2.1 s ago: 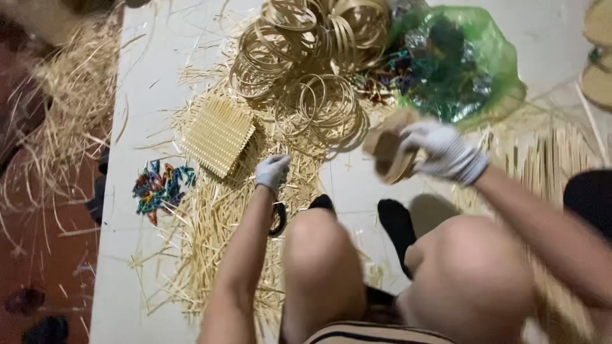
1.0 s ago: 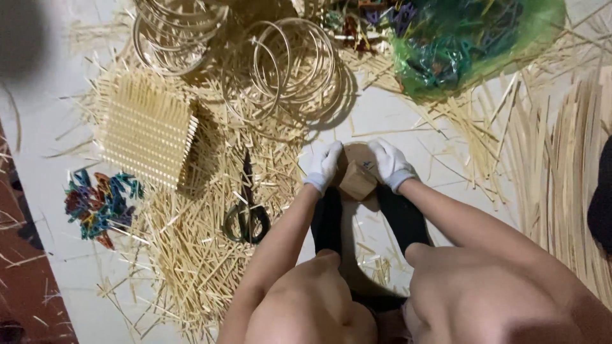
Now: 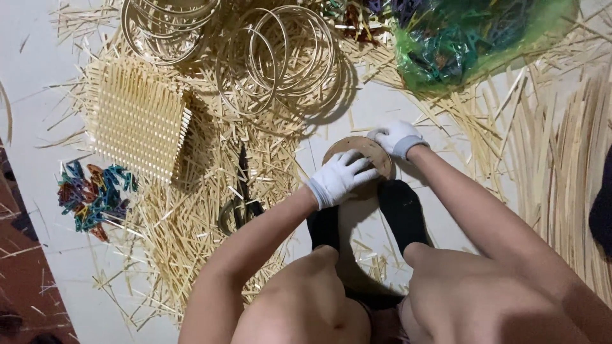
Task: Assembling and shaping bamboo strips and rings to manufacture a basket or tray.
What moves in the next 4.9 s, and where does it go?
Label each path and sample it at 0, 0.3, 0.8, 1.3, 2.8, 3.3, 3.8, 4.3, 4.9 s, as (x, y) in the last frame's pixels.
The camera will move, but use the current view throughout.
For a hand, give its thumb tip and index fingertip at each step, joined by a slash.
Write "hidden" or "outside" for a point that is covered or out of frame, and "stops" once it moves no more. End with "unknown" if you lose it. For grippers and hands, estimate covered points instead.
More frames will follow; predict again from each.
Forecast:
round wooden mold with block handle: (358, 162) (358, 164) (248, 156) (237, 175) stops
round woven bamboo tray: (360, 164) (360, 164) (360, 164) (354, 176) (358, 180) (357, 178) (354, 165) (368, 175) (372, 174)
left hand: (354, 198)/(376, 173) (358, 196)/(378, 169) (273, 157)/(239, 137) (330, 158)/(329, 157) (341, 154)/(338, 154) (334, 154)/(333, 152) (327, 147)/(324, 142) (332, 155)/(330, 152) (337, 155)/(335, 150)
right hand: (374, 136)/(370, 136) (370, 134)/(368, 134) (367, 138)/(370, 137) (346, 145)/(349, 142) (359, 148)/(360, 145) (360, 144)/(361, 142) (383, 153)/(387, 152) (553, 153)/(582, 154) (503, 125)/(511, 117)

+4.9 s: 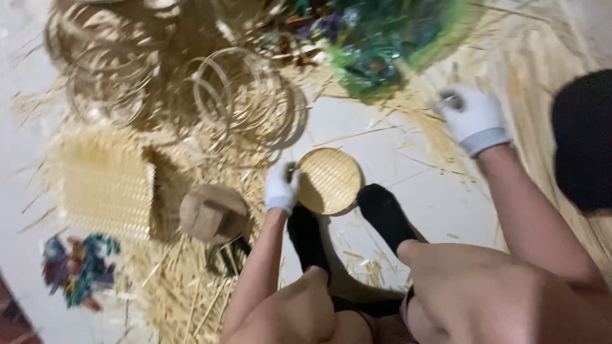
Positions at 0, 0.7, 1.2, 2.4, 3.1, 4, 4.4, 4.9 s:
long thin bamboo strip: (435, 105) (401, 109) (397, 109) (398, 160) (411, 179) (423, 184) stops
green plastic bag: (397, 43) (397, 43) (397, 43) (397, 43) (426, 18) (362, 7) (418, 9) (396, 35)
heap of colorful clothespins: (365, 42) (365, 42) (365, 42) (365, 42) (365, 42) (329, 10) (304, 52) (304, 52)
left hand: (298, 170)/(294, 166) (301, 179)/(298, 177) (299, 181)/(299, 169) (307, 172)/(307, 166) stops
right hand: (436, 105)/(443, 96) (331, 156)/(328, 152) (330, 153)/(324, 151) (322, 161)/(322, 156) (391, 40)/(395, 24) outside outside (332, 62)/(336, 50)

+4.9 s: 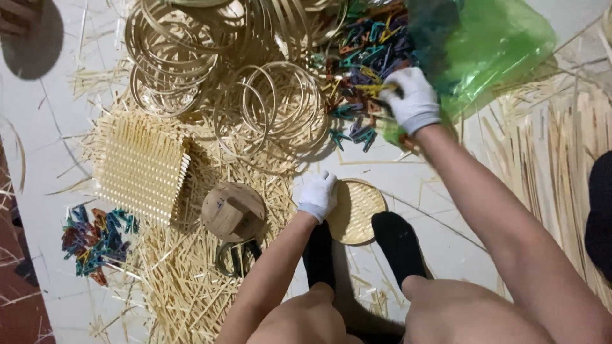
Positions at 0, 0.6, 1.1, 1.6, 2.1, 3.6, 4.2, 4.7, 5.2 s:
round woven bamboo tray: (354, 211) (349, 212) (357, 202) (367, 193) (366, 200) (355, 208) (354, 205) (356, 207) (357, 210)
long thin bamboo strip: (449, 225) (436, 196) (440, 127) (403, 126) (374, 141) (351, 180) hidden hidden hidden
yellow clothespin: (381, 88) (342, 179) (327, 178) (331, 198) (333, 209) (363, 243) (369, 237) hidden hidden
left hand: (335, 187)/(332, 184) (336, 186)/(333, 184) (327, 191)/(321, 194) (331, 201)/(326, 198) (337, 199)/(328, 197) (326, 201)/(320, 194) (342, 179)/(352, 171) (327, 207)/(327, 181) (344, 186)/(351, 173)
right hand: (381, 95)/(387, 85) (348, 184)/(342, 171) (371, 161)/(363, 161) (355, 156)/(355, 158) (364, 165)/(369, 163) (364, 184)/(364, 174) (359, 177)/(361, 171) (366, 182)/(365, 175) (367, 185)/(364, 177)

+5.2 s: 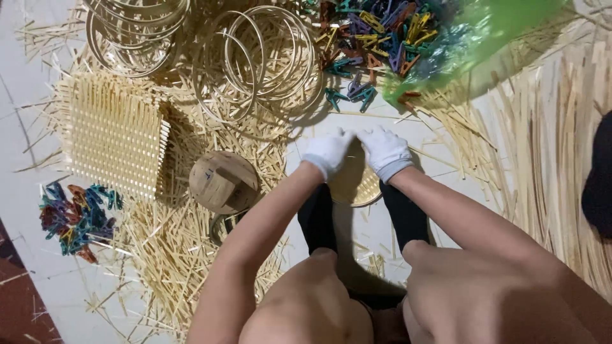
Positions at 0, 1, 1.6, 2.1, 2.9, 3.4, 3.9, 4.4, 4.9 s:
yellow clothespin: hidden hidden hidden (347, 145) (371, 141) hidden hidden hidden hidden
square woven bamboo mat: (117, 137) (117, 137) (117, 137) (117, 137) (117, 137) (109, 131) (107, 119) (69, 122) (306, 68)
left hand: (339, 147)/(346, 133) (336, 152)/(326, 154) (333, 150)/(327, 152) (333, 151)/(328, 152) (334, 147)/(334, 140) (153, 145)/(141, 142) (157, 108)/(145, 106) (49, 146)/(66, 147) (332, 168)/(316, 135)
right hand: (364, 146)/(360, 137) (356, 145)/(354, 142) (354, 150)/(356, 141) (351, 147)/(355, 137) (384, 142)/(377, 132) unknown

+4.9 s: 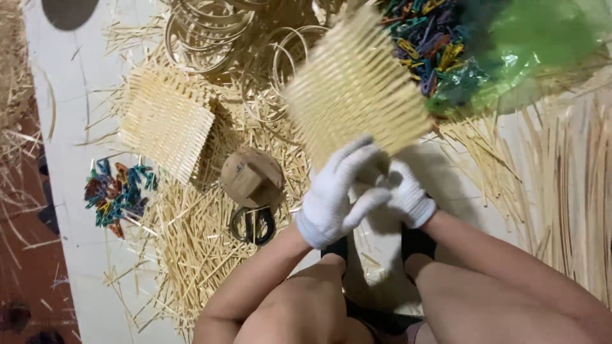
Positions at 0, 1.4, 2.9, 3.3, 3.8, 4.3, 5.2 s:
round wooden mold with block handle: (251, 178) (365, 180) (363, 181) (362, 182) (363, 191) stops
square woven bamboo mat: (356, 94) (363, 176) (360, 176) (360, 177) (359, 185) stops
left hand: (364, 180)/(355, 149) (360, 197)/(357, 160) (361, 200)/(358, 162) (361, 201)/(357, 162) (346, 190)/(340, 161) (303, 157)/(304, 158) (319, 227)/(317, 227)
right hand: (364, 185)/(358, 167) (396, 182)/(401, 181) (396, 172)/(396, 171) (395, 174)/(391, 175) (383, 187)/(378, 181) (384, 190)/(378, 183) (384, 185)/(387, 180)

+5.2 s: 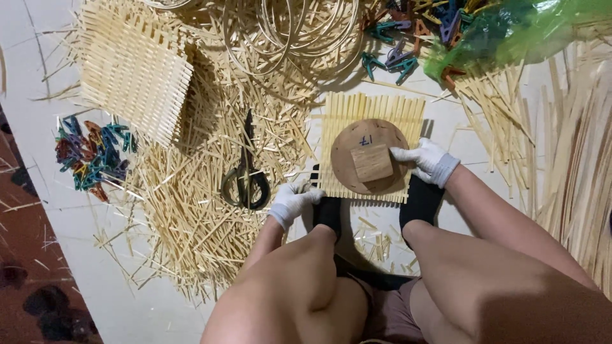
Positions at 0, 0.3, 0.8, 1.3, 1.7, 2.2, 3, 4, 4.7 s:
square woven bamboo mat: (370, 149) (368, 151) (369, 149) (375, 148) (374, 146) (361, 143) (389, 137) (390, 133) (387, 141)
left hand: (321, 195)/(318, 195) (290, 180)/(289, 181) (212, 135)/(205, 144) (330, 110)/(329, 108) (257, 128)/(259, 131) (176, 218)/(180, 219) (271, 201)/(267, 169) (411, 211)/(438, 167) (371, 121)/(365, 84)
right hand: (394, 149)/(396, 142) (391, 152)/(387, 147) (392, 153)/(386, 144) (398, 153)/(392, 142) (397, 152)/(391, 142) (385, 142)/(372, 128) (421, 152)/(393, 152) (404, 157)/(392, 145) (400, 145)/(412, 79)

